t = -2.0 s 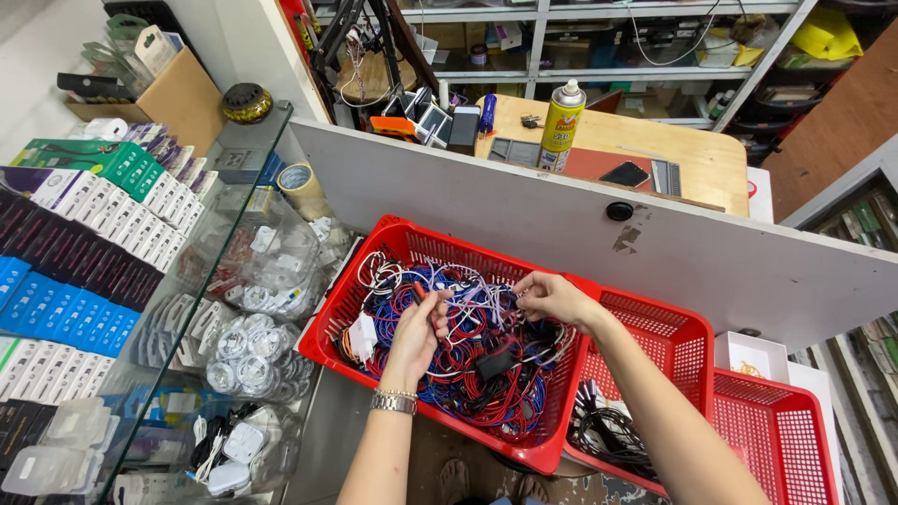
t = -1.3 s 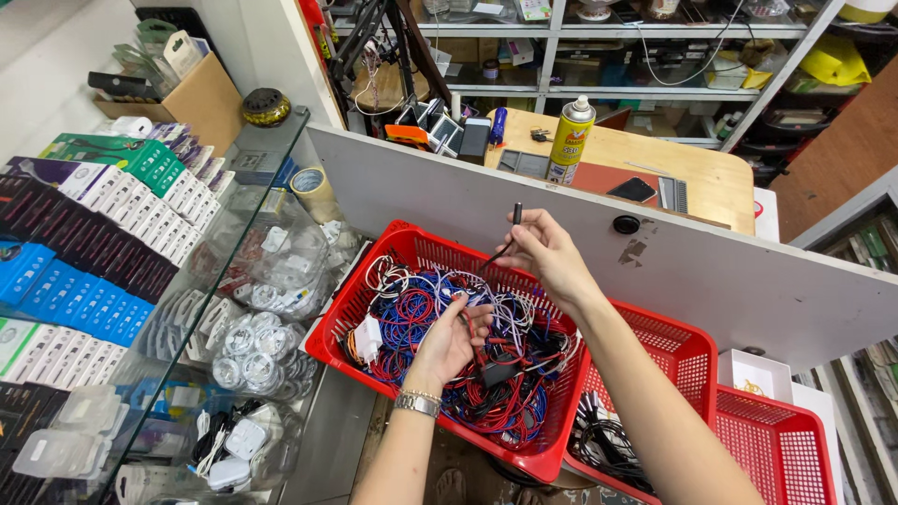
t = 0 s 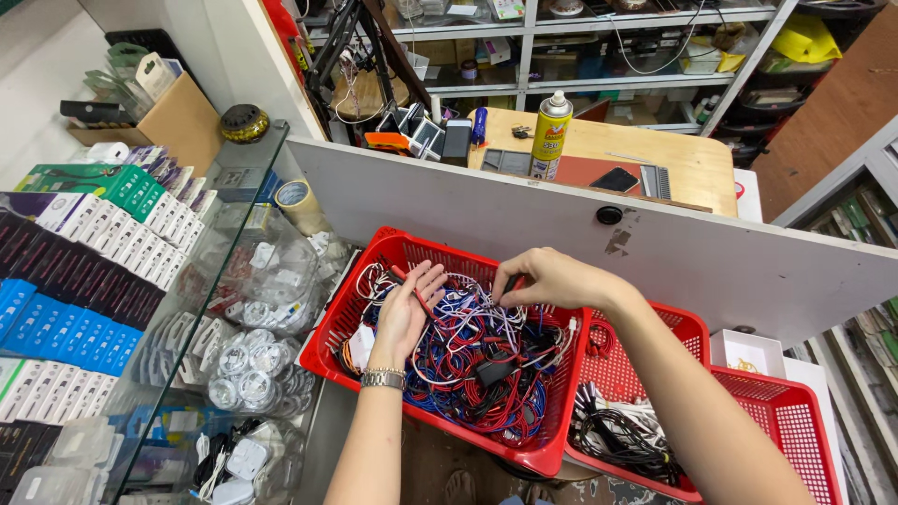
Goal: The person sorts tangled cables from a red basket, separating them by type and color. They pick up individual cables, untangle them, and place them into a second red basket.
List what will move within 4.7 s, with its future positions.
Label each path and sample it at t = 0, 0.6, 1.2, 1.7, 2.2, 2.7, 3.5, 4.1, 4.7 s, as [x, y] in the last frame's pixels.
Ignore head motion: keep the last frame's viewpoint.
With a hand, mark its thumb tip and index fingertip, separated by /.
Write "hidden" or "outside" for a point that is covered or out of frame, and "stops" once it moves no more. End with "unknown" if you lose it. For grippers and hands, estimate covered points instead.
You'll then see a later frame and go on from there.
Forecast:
bunch of short red and black cables: [415, 292] [463, 285] [420, 308] [458, 289] [430, 288] [371, 285] [367, 307] [358, 318] [394, 303]
short red cable: hidden hidden hidden [496, 262] [449, 295] hidden hidden hidden hidden
left hand: [412, 271]/[433, 262] [472, 293]/[476, 308] [422, 307]/[427, 317] [466, 286]/[475, 287] [427, 275]/[441, 284] [370, 272]/[385, 283] [364, 298]/[379, 310] [359, 306]/[372, 316] [391, 297]/[403, 308]
right hand: [503, 300]/[497, 297] [461, 286]/[456, 277] [507, 348]/[518, 346] [500, 270]/[502, 275] [467, 297]/[460, 305] [509, 297]/[503, 294] [493, 301]/[495, 292] [446, 296]/[451, 300] [515, 348]/[524, 336]

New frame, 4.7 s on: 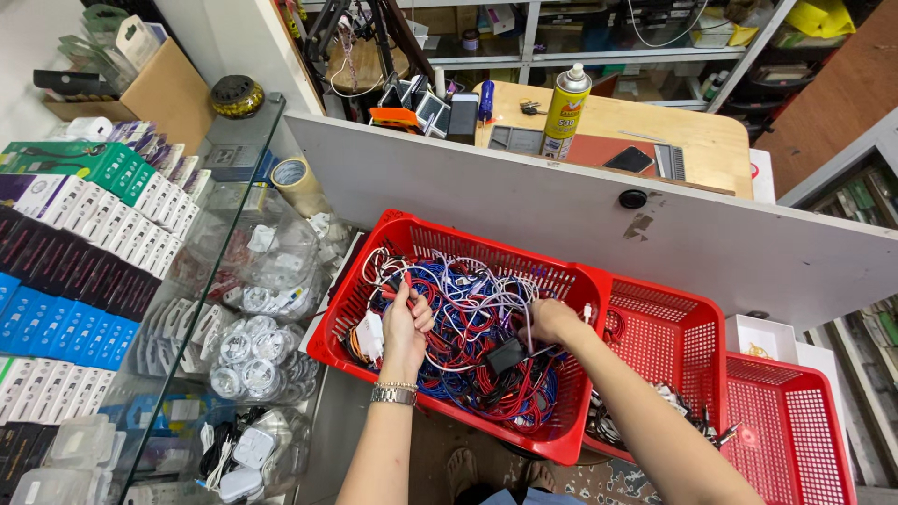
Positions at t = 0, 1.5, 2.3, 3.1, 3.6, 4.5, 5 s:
bunch of short red and black cables: [404, 290] [458, 287] [425, 304] [388, 292] [370, 295] stops
left hand: [401, 284]/[414, 296] [466, 273]/[485, 282] [417, 286]/[425, 287] [391, 275]/[400, 282] [371, 280]/[383, 285] stops
right hand: [526, 336]/[534, 324] [507, 257]/[499, 258] [487, 316]/[471, 318] [556, 331]/[558, 326] [463, 357]/[455, 344] [488, 366]/[478, 348] [488, 314]/[492, 304]

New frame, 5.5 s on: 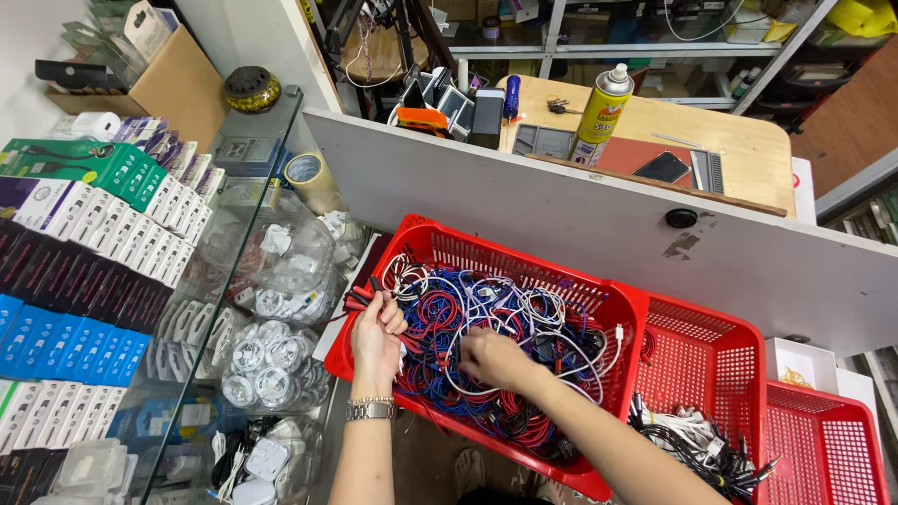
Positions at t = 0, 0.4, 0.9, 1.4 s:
bunch of short red and black cables: [373, 304] [385, 299] [418, 299] [444, 295]
left hand: [376, 293]/[389, 297] [386, 289]/[397, 295] [426, 293]/[437, 303] [462, 286]/[467, 291]
right hand: [463, 370]/[472, 361] [478, 354]/[476, 330] [485, 277]/[493, 270] [505, 285]/[511, 302]

